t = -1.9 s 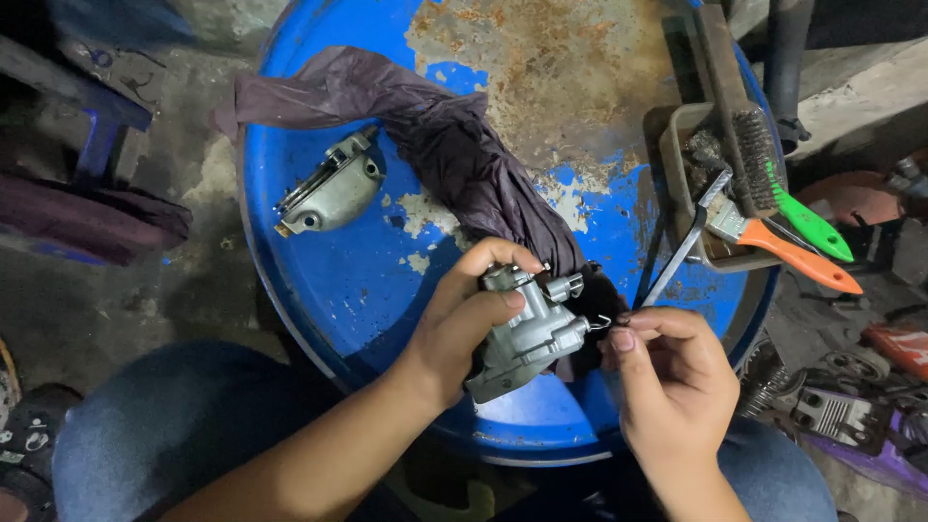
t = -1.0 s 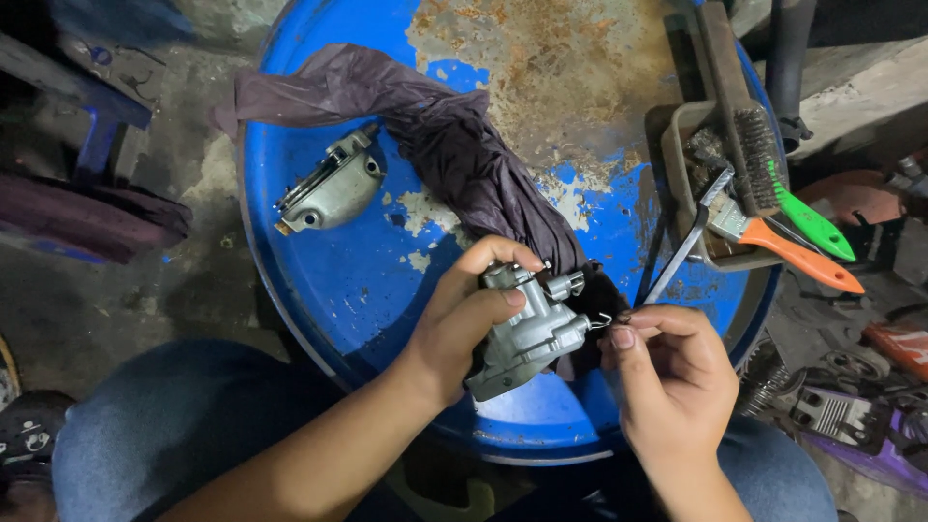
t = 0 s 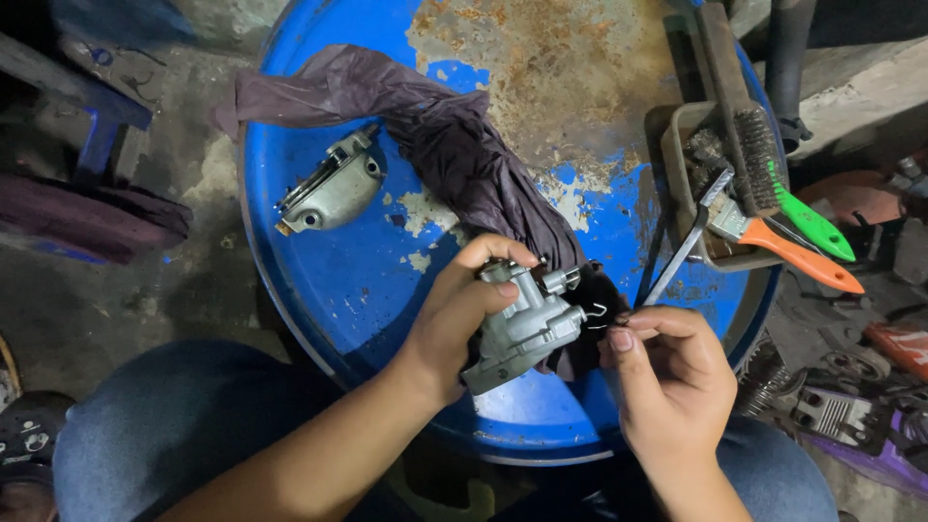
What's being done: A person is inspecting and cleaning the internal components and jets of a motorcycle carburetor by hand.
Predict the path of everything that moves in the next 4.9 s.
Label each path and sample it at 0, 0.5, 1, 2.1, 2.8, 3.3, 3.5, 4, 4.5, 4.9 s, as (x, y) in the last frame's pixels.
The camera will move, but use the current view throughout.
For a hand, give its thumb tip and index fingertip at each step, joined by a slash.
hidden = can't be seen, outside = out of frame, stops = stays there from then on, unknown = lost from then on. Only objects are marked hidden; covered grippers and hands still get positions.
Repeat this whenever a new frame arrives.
grey metal carburetor body: (522, 326) (510, 315) (492, 304) (492, 303) (509, 315) (522, 333) (527, 338) (506, 324) (511, 325) (534, 341)
thin cleaning wire: (603, 326) (641, 289) (610, 298) hidden hidden hidden hidden hidden hidden hidden
left hand: (513, 289)/(531, 268) (495, 280)/(519, 259) (466, 265)/(510, 248) (466, 261)/(541, 255) (484, 271)/(568, 268) (496, 291)/(558, 273) (506, 291)/(569, 284) (487, 276)/(551, 262) (496, 278)/(566, 265) (519, 301)/(557, 293)
right hand: (622, 329)/(630, 324) (658, 295)/(663, 292) (629, 303)/(630, 310) (638, 292)/(648, 271) (592, 352)/(594, 334) (599, 350)/(597, 331) (604, 339)/(626, 287) (587, 351)/(588, 339) (576, 350)/(587, 329) (592, 370)/(604, 352)

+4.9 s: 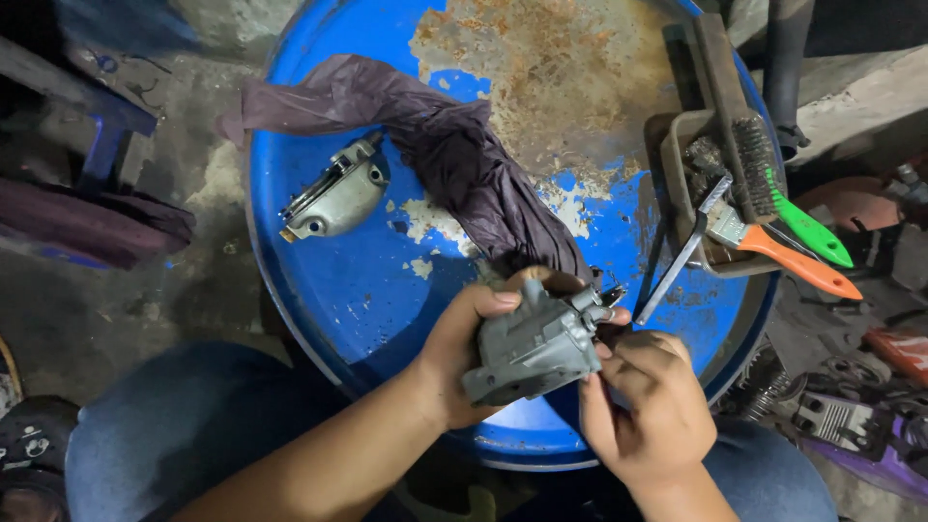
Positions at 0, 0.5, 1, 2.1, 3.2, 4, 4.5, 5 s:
grey metal carburetor body: (534, 345) (514, 333) (499, 315) (508, 324) (513, 318) (518, 329) stops
left hand: (519, 305)/(557, 298) (498, 287)/(562, 279) (469, 273)/(545, 266) (487, 282)/(551, 268) (488, 277)/(567, 268) (502, 284)/(561, 276) stops
right hand: (591, 374)/(603, 356) (599, 354)/(596, 347) (570, 349)/(567, 331) (578, 347)/(579, 328) (568, 344)/(574, 327) (580, 349)/(581, 336) stops

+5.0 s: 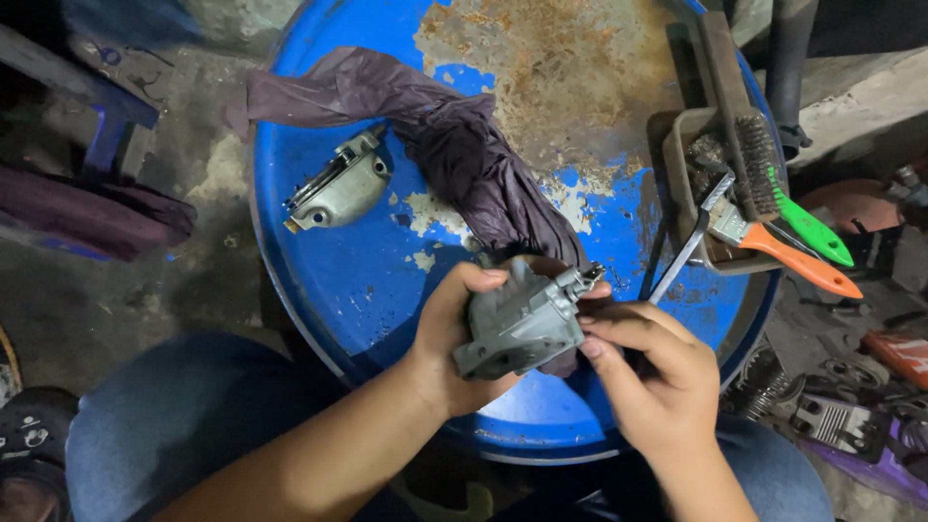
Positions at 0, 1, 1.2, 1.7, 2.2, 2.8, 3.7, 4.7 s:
right hand: (586, 338)/(586, 330) (600, 329)/(594, 327) (596, 337)/(593, 326) (601, 333)/(595, 328) (604, 332)/(596, 327) (594, 335)/(596, 327) (581, 337)/(586, 323) (576, 343)/(584, 331)

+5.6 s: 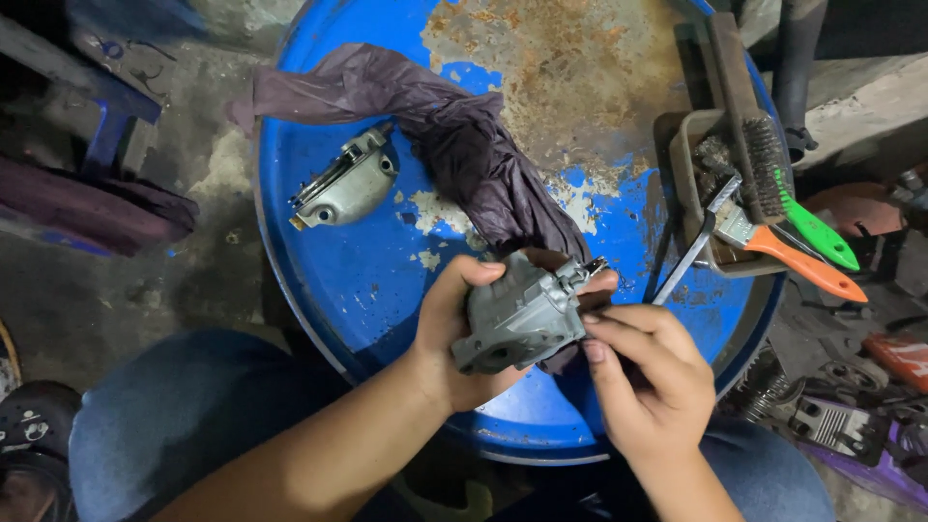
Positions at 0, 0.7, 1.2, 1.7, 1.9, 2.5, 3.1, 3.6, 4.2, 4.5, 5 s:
grey metal carburetor body: (521, 315) (536, 327) (522, 314) (528, 319) (528, 320) (524, 314) (522, 313) (510, 299) (521, 317) (533, 331) (574, 368)
thin cleaning wire: hidden hidden hidden hidden hidden hidden hidden hidden (591, 308) (637, 305) hidden
left hand: (497, 272)/(566, 261) (518, 281)/(581, 273) (501, 263)/(588, 271) (510, 272)/(586, 275) (508, 273)/(572, 264) (501, 267)/(577, 268) (502, 267)/(563, 263) (479, 255)/(580, 256) (499, 270)/(574, 264) (510, 282)/(554, 270) (579, 349)/(591, 312)
right hand: (593, 339)/(589, 325) (598, 343)/(605, 334) (580, 344)/(586, 320) (599, 342)/(595, 332) (611, 336)/(635, 324) (583, 340)/(588, 320) (586, 338)/(595, 327) (591, 337)/(594, 329) (620, 314)/(613, 307) (664, 313)/(660, 308) (643, 316)/(623, 314)

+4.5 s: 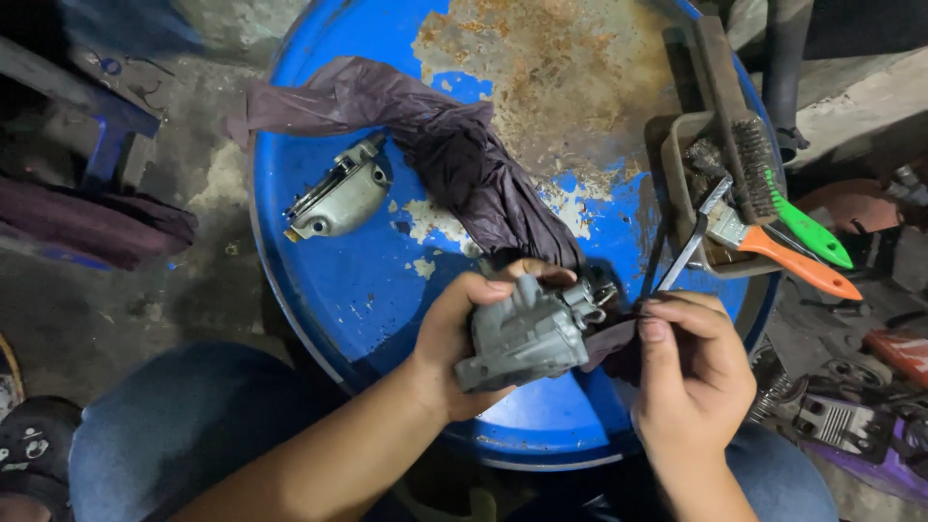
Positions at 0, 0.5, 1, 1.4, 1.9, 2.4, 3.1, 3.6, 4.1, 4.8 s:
grey metal carburetor body: (526, 336) (565, 373) (573, 380) (572, 376) (571, 377) (575, 380) (560, 367) (562, 365) (546, 356) (565, 366)
left hand: (502, 289)/(546, 276) (569, 354)/(582, 317) (575, 379)/(588, 334) (571, 386)/(588, 334) (574, 380)/(586, 333) (582, 387)/(590, 338) (559, 353)/(571, 315) (560, 340)/(569, 312) (539, 328)/(559, 298) (566, 350)/(579, 314)
right hand: (657, 316)/(652, 311) (636, 319)/(617, 317) (671, 298)/(665, 290) (627, 319)/(619, 324) (627, 321)/(635, 323) (629, 314)/(620, 338) (631, 326)/(612, 316) (607, 348)/(621, 340) (666, 307)/(677, 302) (634, 320)/(627, 306)

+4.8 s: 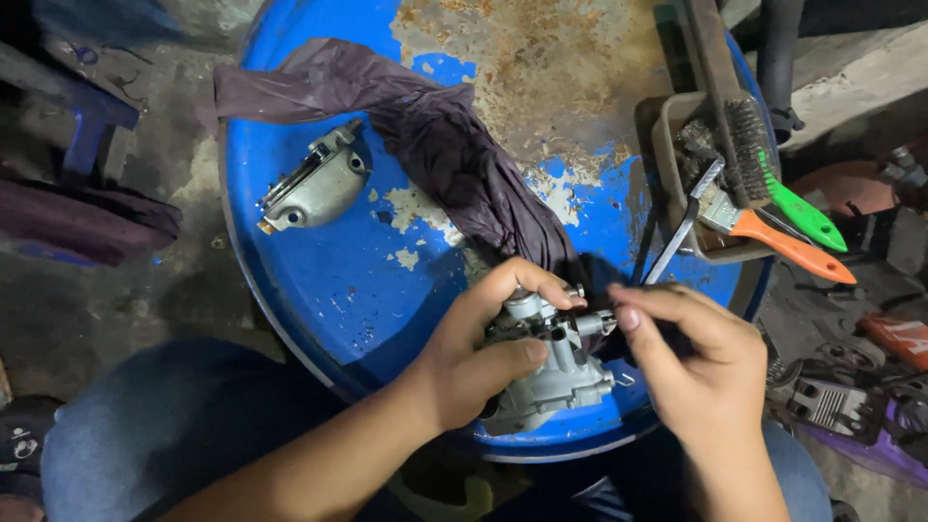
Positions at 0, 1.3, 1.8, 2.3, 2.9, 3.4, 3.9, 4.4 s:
grey metal carburetor body: (548, 360) (552, 355) (550, 352) (549, 351) (547, 353) (556, 354) (555, 358) (560, 375)
left hand: (548, 344)/(563, 305) (554, 361)/(568, 308) (556, 353)/(567, 305) (546, 353)/(562, 302) (550, 358)/(563, 308) (567, 363)/(573, 315) (565, 368)/(575, 320) (556, 388)/(587, 304)
right hand: (622, 310)/(615, 296) (631, 332)/(627, 329) (648, 315)/(637, 321) (631, 318)/(629, 312) (640, 310)/(646, 299) (608, 313)/(597, 306) (614, 302)/(599, 303) (622, 304)/(606, 294)

